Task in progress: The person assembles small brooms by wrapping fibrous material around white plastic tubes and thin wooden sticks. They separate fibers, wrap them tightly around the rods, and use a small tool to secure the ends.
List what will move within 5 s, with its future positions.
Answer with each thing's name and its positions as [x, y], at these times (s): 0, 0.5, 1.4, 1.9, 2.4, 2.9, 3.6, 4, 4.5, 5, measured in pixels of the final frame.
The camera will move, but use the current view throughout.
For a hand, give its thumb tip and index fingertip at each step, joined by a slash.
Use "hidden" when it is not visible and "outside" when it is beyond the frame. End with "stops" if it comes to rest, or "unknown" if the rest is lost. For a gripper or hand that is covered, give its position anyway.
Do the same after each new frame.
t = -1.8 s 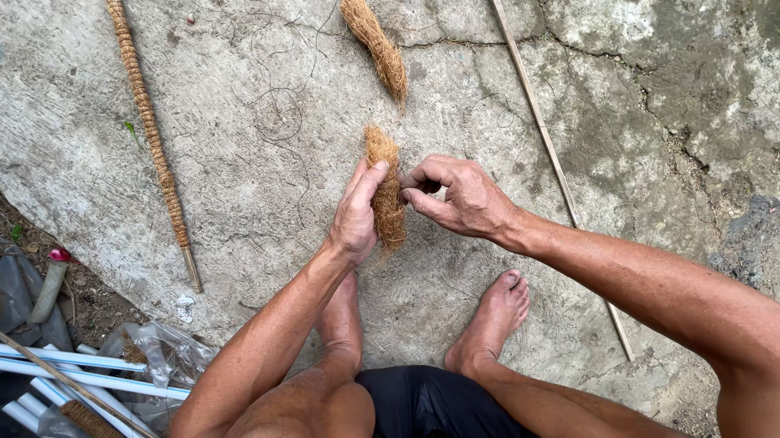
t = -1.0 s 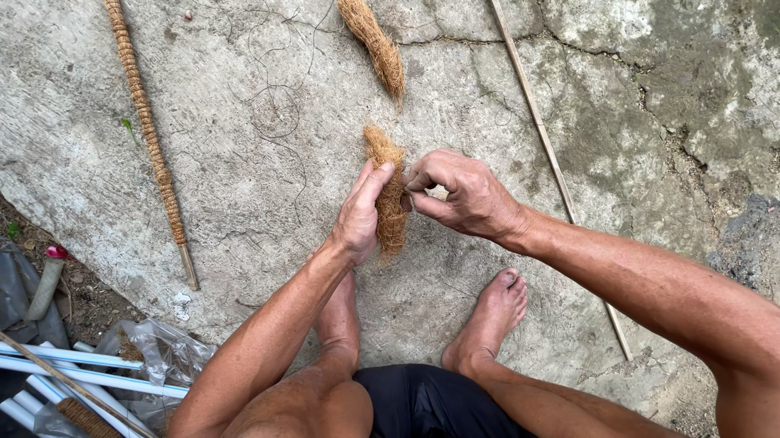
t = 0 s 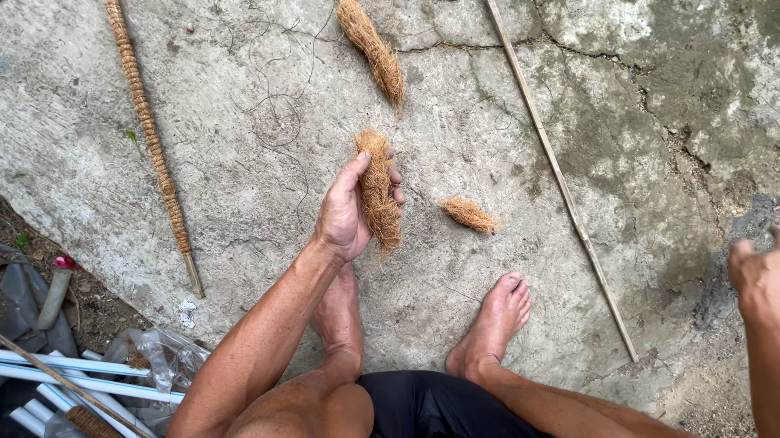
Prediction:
long slim coconut fiber bundle: [378, 192] [402, 201] [398, 200] [381, 197] [399, 198] [399, 199] [380, 205] [381, 199] [394, 197] [395, 192]
left hand: [358, 154]/[389, 152] [383, 161]/[412, 158] [394, 167]/[394, 159] [372, 161]/[366, 151] [393, 164]/[382, 153] [399, 168]/[387, 166] [368, 159]/[368, 159] [361, 156]/[369, 155] [376, 154]/[376, 150] [390, 165]/[375, 155]
right hand: [749, 241]/[758, 236] [436, 216]/[429, 199] [452, 198]/[457, 194] [753, 213]/[752, 216] [561, 164]/[560, 155] [410, 220]/[409, 207] [599, 159]/[600, 161] [744, 240]/[743, 239] [466, 213]/[464, 203] [420, 216]/[423, 206]

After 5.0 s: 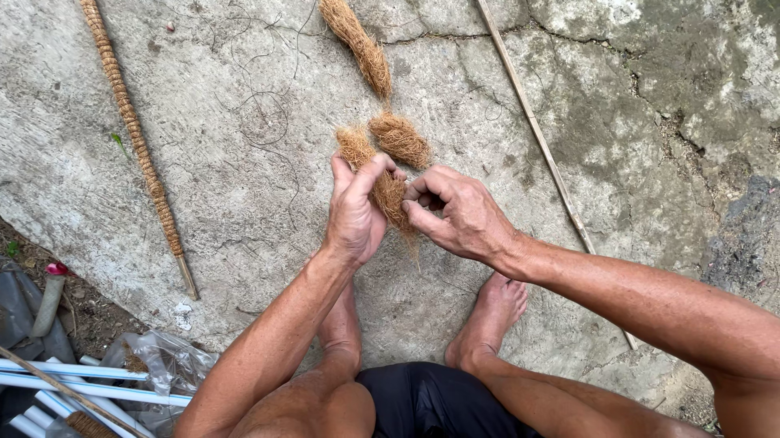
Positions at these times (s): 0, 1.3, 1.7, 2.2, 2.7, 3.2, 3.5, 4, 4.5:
long slim coconut fiber bundle: [384, 186] [380, 178] [382, 181] [366, 189] [373, 193] [362, 184] [377, 206] [427, 218] [420, 235]
left hand: [378, 159]/[363, 149] [386, 187]/[357, 132] [388, 190]/[362, 128] [361, 186]/[368, 136] [358, 163]/[391, 166] [351, 161]/[360, 150] [372, 184]/[369, 178] [418, 226]/[397, 188] [390, 161]/[366, 144]
right hand: [410, 210]/[412, 200] [437, 194]/[431, 181] [431, 189]/[431, 189] [669, 155]/[661, 159] unknown

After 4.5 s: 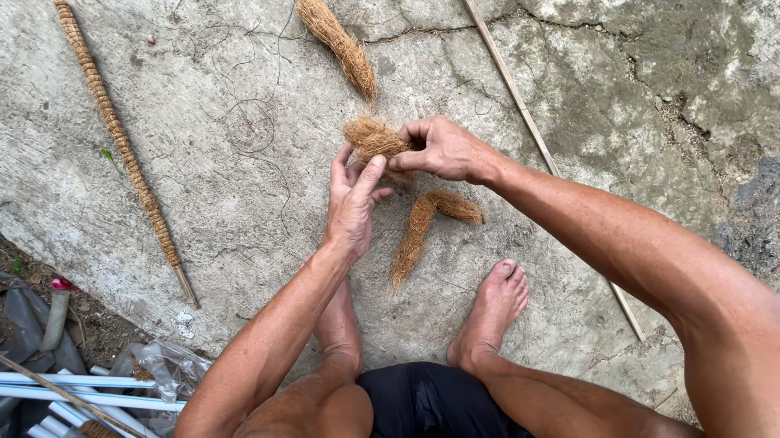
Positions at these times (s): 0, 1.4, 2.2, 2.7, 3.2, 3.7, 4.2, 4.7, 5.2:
long slim coconut fiber bundle: [414, 236] [414, 236] [414, 236] [421, 242] [419, 169] stops
short thick coconut fiber bundle: [377, 141] [334, 153] [388, 155] stops
small coconut fiber bundle: [458, 207] [458, 207] [453, 194] [424, 194] [434, 137] stops
left hand: [378, 164]/[354, 146] [341, 154]/[334, 142] [390, 179]/[361, 133] [384, 177]/[371, 146] [374, 189]/[352, 153] [297, 182]/[268, 159] [257, 189]/[229, 170] [252, 186]/[222, 167] [234, 181]/[202, 164]
right hand: [394, 165]/[409, 164] [762, 245]/[769, 245] [447, 206]/[442, 173] [420, 218]/[417, 158] [448, 123]/[461, 77] [478, 102]/[485, 99] [485, 123]/[486, 96] [465, 90]/[472, 93] [254, 63]/[260, 47]

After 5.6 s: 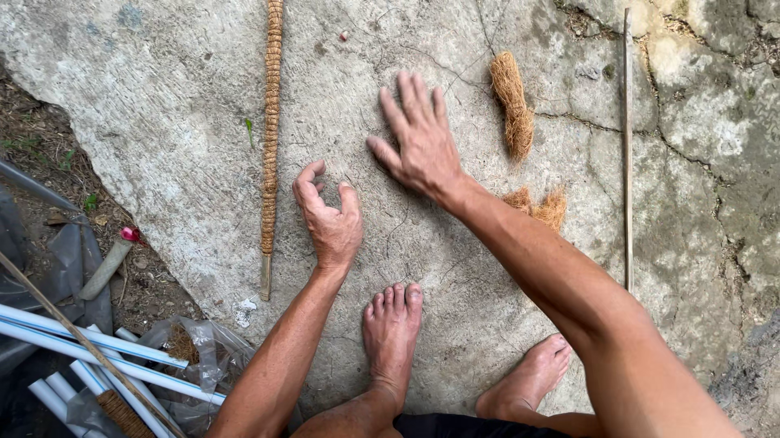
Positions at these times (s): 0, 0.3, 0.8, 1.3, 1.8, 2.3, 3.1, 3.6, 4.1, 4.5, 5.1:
tangle of loose dark fiber strands: [394, 170] [393, 183] [391, 208] [396, 207] [395, 213] [395, 213] [376, 188] [384, 209] hidden hidden hidden
left hand: [345, 186]/[321, 164] [344, 185]/[322, 160] [352, 137]/[348, 93] [369, 152]/[376, 127] [361, 181]/[361, 157] [363, 181]/[344, 150] [324, 185]/[315, 160] [333, 198]/[323, 169] [373, 242]/[371, 210] [325, 260]/[313, 233] [402, 304]/[397, 267]
right hand: [374, 143]/[389, 91] [386, 240]/[369, 207] [399, 195]/[398, 154] [400, 167]/[415, 122] [490, 36]/[511, 9] outside [368, 241]/[372, 239] [363, 130]/[371, 79] [406, 258]/[390, 236] [381, 264]/[364, 236] [439, 313]/[414, 295]

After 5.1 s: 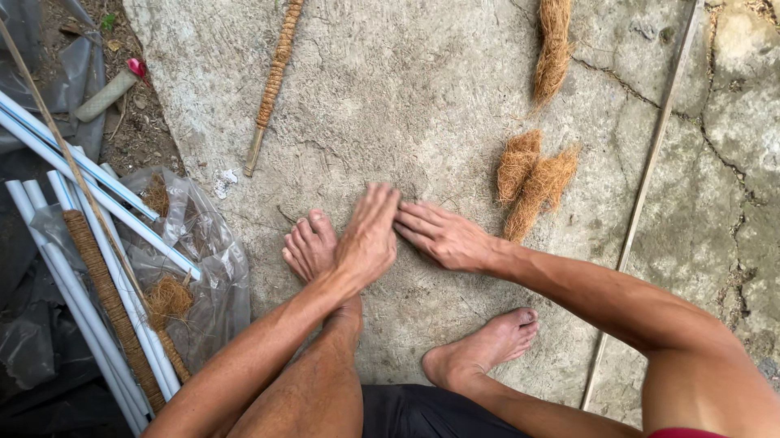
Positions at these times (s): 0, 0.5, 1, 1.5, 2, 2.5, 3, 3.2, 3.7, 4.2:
long slim coconut fiber bundle: [529, 202] [529, 202] [548, 187] [568, 173] [569, 178] [551, 185] [535, 189] [530, 191] [534, 193] [541, 183]
short thick coconut fiber bundle: [517, 165] [517, 165] [517, 165] [536, 123] [532, 132] [524, 135] [522, 138] [517, 137] [524, 141] [519, 155]
small coconut fiber bundle: [561, 174] [561, 174] [561, 174] [578, 143] [574, 149] [565, 149] [562, 143] [557, 141] [563, 150] [564, 151]
tangle of loose dark fiber strands: hidden hidden hidden [514, 254] [518, 287] [523, 266] [514, 288] [510, 298] hidden hidden
left hand: [380, 226]/[386, 188] [410, 179]/[423, 143] [502, 226]/[551, 227] [549, 185]/[581, 168] [553, 187]/[577, 172] [538, 194]/[564, 179] [521, 199]/[561, 186] [512, 201]/[554, 186] [510, 208]/[563, 187] [509, 218]/[564, 195]
right hand: [414, 247]/[395, 221] [414, 253]/[410, 209] [443, 284]/[444, 250] [503, 282]/[528, 261] [503, 304]/[515, 279] [463, 297]/[473, 270] [491, 297]/[520, 270] [496, 335]/[502, 310] [602, 403]/[594, 396] outside

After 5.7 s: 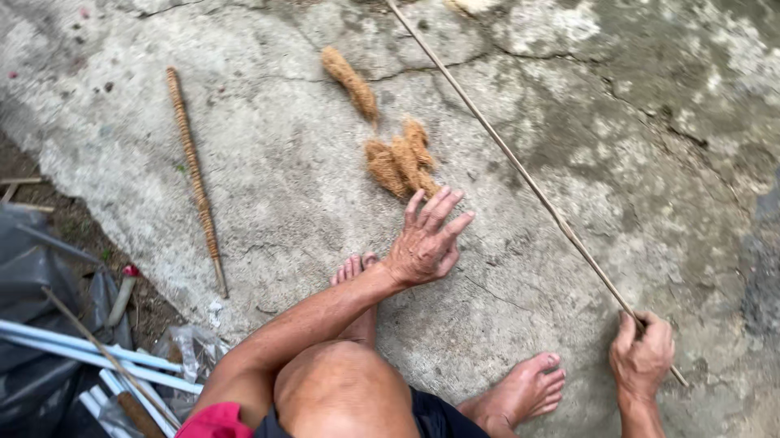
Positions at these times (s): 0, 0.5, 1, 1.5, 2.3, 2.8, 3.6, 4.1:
long thin bare wooden stick: [536, 191] [481, 206] [403, 199] [341, 189] [284, 240] [296, 249] stops
left hand: [452, 245]/[469, 212] [398, 242]/[390, 206] [341, 237]/[339, 233] [343, 257]/[324, 238] [307, 340]/[296, 335] [167, 389]/[163, 377] [178, 375]/[182, 366] [163, 384]/[157, 393]
right hand: [625, 315]/[635, 320] [653, 218]/[668, 215] [482, 117]/[485, 109] unknown

